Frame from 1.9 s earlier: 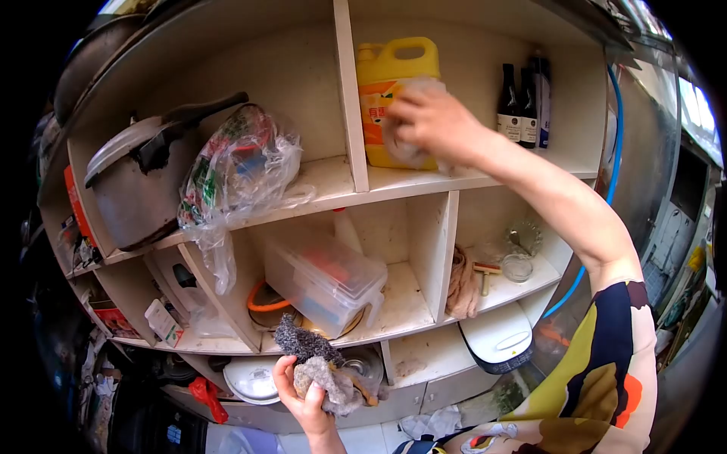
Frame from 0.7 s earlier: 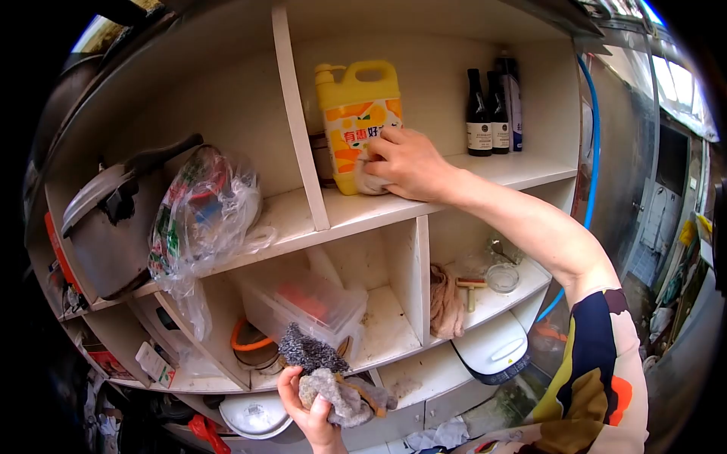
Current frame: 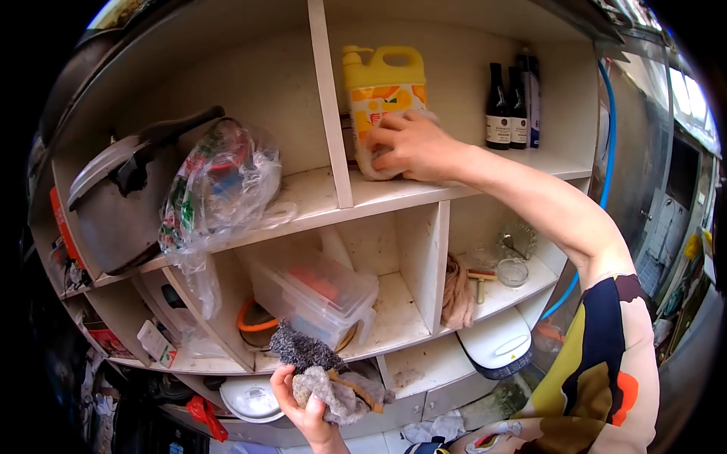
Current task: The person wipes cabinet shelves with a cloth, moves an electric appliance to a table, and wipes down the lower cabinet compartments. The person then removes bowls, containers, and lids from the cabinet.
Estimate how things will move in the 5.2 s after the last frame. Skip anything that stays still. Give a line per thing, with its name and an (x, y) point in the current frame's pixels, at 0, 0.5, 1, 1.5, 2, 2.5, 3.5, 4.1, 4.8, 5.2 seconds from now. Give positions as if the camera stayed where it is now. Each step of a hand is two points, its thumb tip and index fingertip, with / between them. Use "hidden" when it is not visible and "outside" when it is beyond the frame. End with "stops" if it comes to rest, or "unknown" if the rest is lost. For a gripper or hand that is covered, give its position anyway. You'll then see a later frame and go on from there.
white wiping cloth: (378, 161) (452, 156) (383, 180) (408, 194) (452, 141) (400, 67) (502, 302) (462, 156) (453, 197) (433, 212)
yellow detergent jug: (386, 102) (386, 102) (386, 102) (386, 102) (386, 102) (386, 102) (386, 102) (386, 102) (368, 116) (359, 135)
bunch of steel scourer, sponge and grey rag: (323, 373) (302, 396) (315, 383) (339, 370) (363, 382) (376, 390) (406, 369) (421, 372) (376, 402) (354, 412)
left hand: (316, 395)/(287, 365) (291, 416)/(262, 389) (304, 406)/(277, 372) (331, 393)/(300, 356) (360, 407)/(319, 379) (380, 418)/(332, 391) (399, 390)/(356, 353) (421, 402)/(373, 368) (381, 431)/(333, 396) (358, 437)/(310, 403)
right hand: (400, 166)/(385, 167) (442, 151)/(442, 146) (395, 185)/(379, 176) (393, 195)/(373, 177) (454, 115)/(441, 114) (393, 38)/(395, 23) (503, 296)/(486, 285) (447, 115)/(437, 114) (399, 151)/(389, 147) (385, 150)/(384, 149)

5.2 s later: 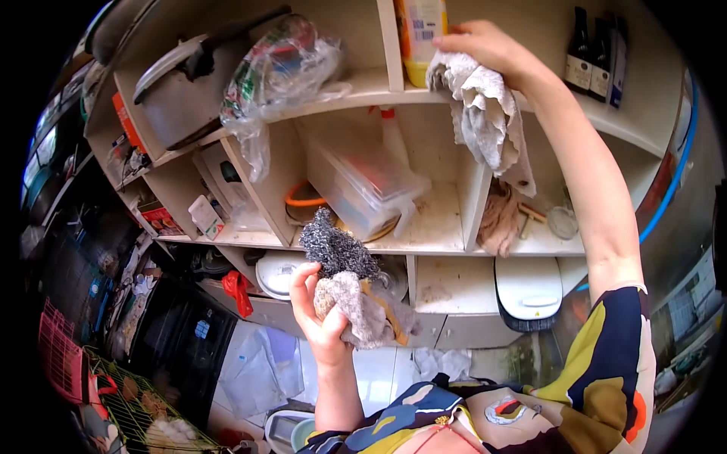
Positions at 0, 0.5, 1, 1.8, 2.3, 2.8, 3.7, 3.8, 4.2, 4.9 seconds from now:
white wiping cloth: (483, 113) (506, 293) (466, 308) (381, 307) (356, 307) (355, 313) (492, 209) (494, 188) (465, 184) (459, 174)
bunch of steel scourer, sponge and grey rag: (350, 281) (386, 319) (450, 320) (391, 334) (368, 344) (357, 341) (480, 224) (490, 206) (476, 207) (487, 205)
pinkish-brown cloth: (499, 220) (499, 220) (499, 220) (485, 234) (489, 238) (513, 247) (505, 230) (504, 228) (500, 220) (500, 220)
left hand: (343, 307)/(314, 263) (373, 322)/(357, 286) (443, 306)/(457, 289) (390, 314)/(397, 295) (352, 324)/(359, 304) (344, 325)/(354, 305) (510, 212)/(493, 195) (514, 190)/(509, 180) (505, 177)/(482, 164) (515, 186)/(496, 157)
right hand: (437, 44)/(442, 48) (518, 238)/(511, 240) (525, 257)/(517, 256) (477, 211)/(485, 185) (478, 220)/(480, 214) (522, 218)/(515, 210) (569, 274)/(568, 267) (567, 297)/(567, 290) (546, 334)/(545, 332) (552, 327)/(547, 330)

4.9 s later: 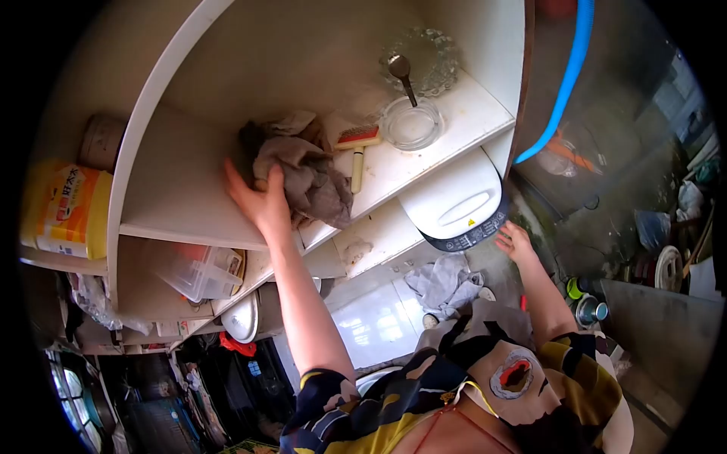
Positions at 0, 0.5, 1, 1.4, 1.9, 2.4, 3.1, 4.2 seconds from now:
white wiping cloth: (293, 126) (293, 137) (293, 137) (292, 153) (258, 143) (237, 262) (409, 256) (375, 202)
bunch of steel scourer, sponge and grey rag: (300, 174) (303, 185) (341, 142) (332, 140) (350, 121) (335, 135) (338, 143) (338, 143)
left hand: (275, 164)/(229, 159) (293, 205)/(280, 175) (316, 181)/(304, 148) (274, 140)/(257, 128) (221, 180)/(187, 177) (190, 324)/(162, 287) (409, 259)/(407, 241) (385, 155)/(389, 152)
right hand: (506, 221)/(505, 221) (512, 227)/(511, 227) (426, 209)/(421, 183) (318, 185)/(299, 146) (321, 188)/(313, 156) (325, 193)/(310, 167) (425, 272)/(421, 273) (493, 238)/(489, 236)

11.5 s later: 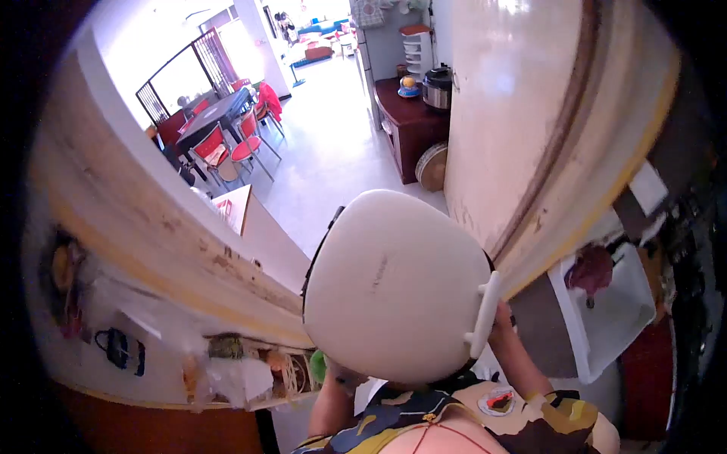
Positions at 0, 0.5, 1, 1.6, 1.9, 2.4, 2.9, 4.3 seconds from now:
white wiping cloth: hidden (309, 229) (316, 143) (311, 99) (323, 84) (348, 83) (359, 84) (352, 75)
white electric griddle: (395, 286) (340, 150) (344, 95) (334, 69) (345, 62) (369, 64) (381, 68) (364, 59)
right hand: (485, 287)/(472, 285) (420, 167)/(410, 174) (402, 118)/(396, 125) (376, 92)/(372, 97) (382, 92)/(380, 97) (392, 93)/(392, 98) (392, 95)/(394, 107) (343, 118)/(342, 121)

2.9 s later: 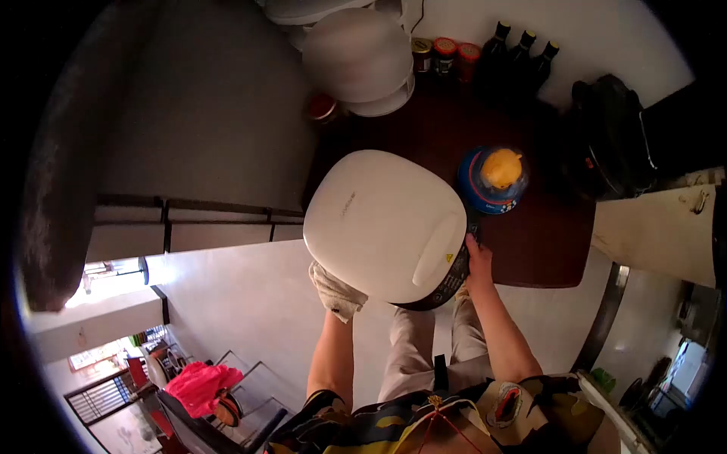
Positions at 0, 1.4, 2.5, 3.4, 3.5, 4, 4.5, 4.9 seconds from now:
white wiping cloth: (337, 293) (461, 405) (682, 309) (704, 313) hidden hidden hidden hidden
white electric griddle: (386, 227) (427, 367) hidden hidden hidden hidden hidden hidden
left hand: (361, 265)/(349, 255) (495, 400)/(488, 398) (688, 307)/(687, 298) (707, 312)/(707, 307) unknown
right hand: (468, 234)/(467, 236) (505, 397)/(499, 394) (629, 417)/(626, 414) (681, 380)/(679, 378) (689, 373)/(687, 370) unknown

